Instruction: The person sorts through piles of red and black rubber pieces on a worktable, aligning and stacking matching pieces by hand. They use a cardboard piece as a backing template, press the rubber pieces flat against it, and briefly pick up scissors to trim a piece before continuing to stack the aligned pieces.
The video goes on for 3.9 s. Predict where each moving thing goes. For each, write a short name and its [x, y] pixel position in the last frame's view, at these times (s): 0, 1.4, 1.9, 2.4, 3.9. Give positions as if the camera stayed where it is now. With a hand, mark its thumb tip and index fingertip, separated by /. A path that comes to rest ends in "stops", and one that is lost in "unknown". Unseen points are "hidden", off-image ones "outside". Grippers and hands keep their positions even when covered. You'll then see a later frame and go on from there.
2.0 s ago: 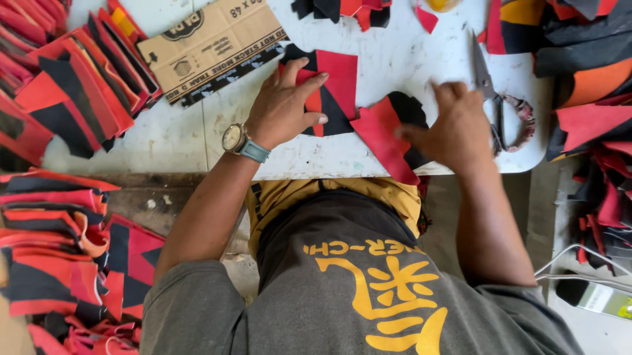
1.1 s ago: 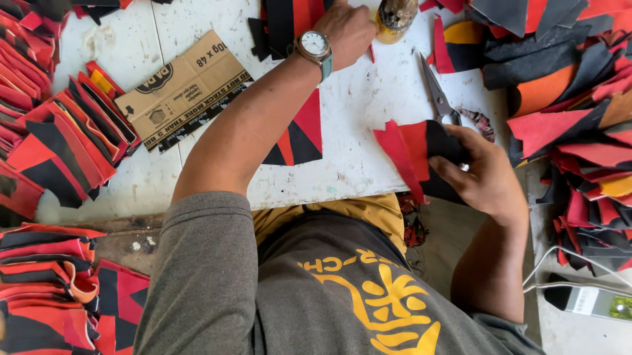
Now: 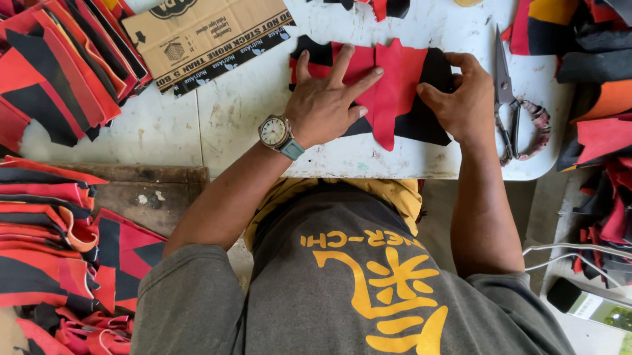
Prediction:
red, orange and black striped rubber piece: [413, 94] [407, 85] [411, 91] [411, 91] [403, 131]
right hand: [423, 86]/[447, 57] [383, 126]/[387, 68] [464, 94]/[478, 70] [498, 97]/[505, 88] [424, 138]/[432, 119]

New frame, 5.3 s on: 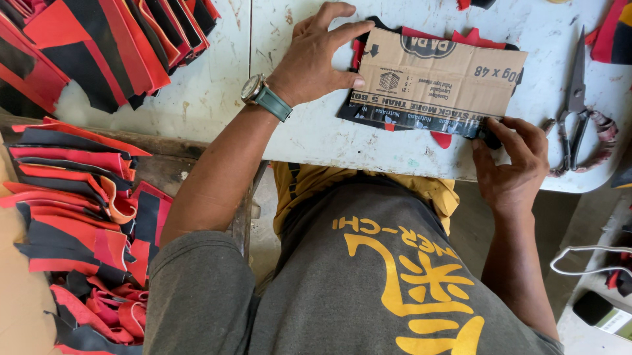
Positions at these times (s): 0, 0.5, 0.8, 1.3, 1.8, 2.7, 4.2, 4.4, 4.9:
printed cardboard template: [436, 83] [436, 84] [436, 84] [435, 86] [420, 85] [417, 84] [422, 74] [420, 77] [413, 82]
red and black patchwork rubber piece with orange wedge: [360, 118] [361, 120] [371, 27] stops
left hand: [360, 86]/[369, 28] [360, 87]/[369, 24] [362, 91]/[368, 16] [358, 100]/[384, 69] [402, 127]/[429, 79] [397, 135]/[427, 82] [389, 115]/[431, 61] [391, 123]/[429, 70] [403, 129]/[432, 87]
right hand: [480, 147]/[492, 126] [480, 149]/[492, 127] [480, 149]/[492, 127] [476, 149]/[489, 127] [479, 157]/[503, 131] [475, 150]/[491, 137] [458, 154]/[473, 137] [450, 162]/[460, 149] [470, 165]/[486, 148]

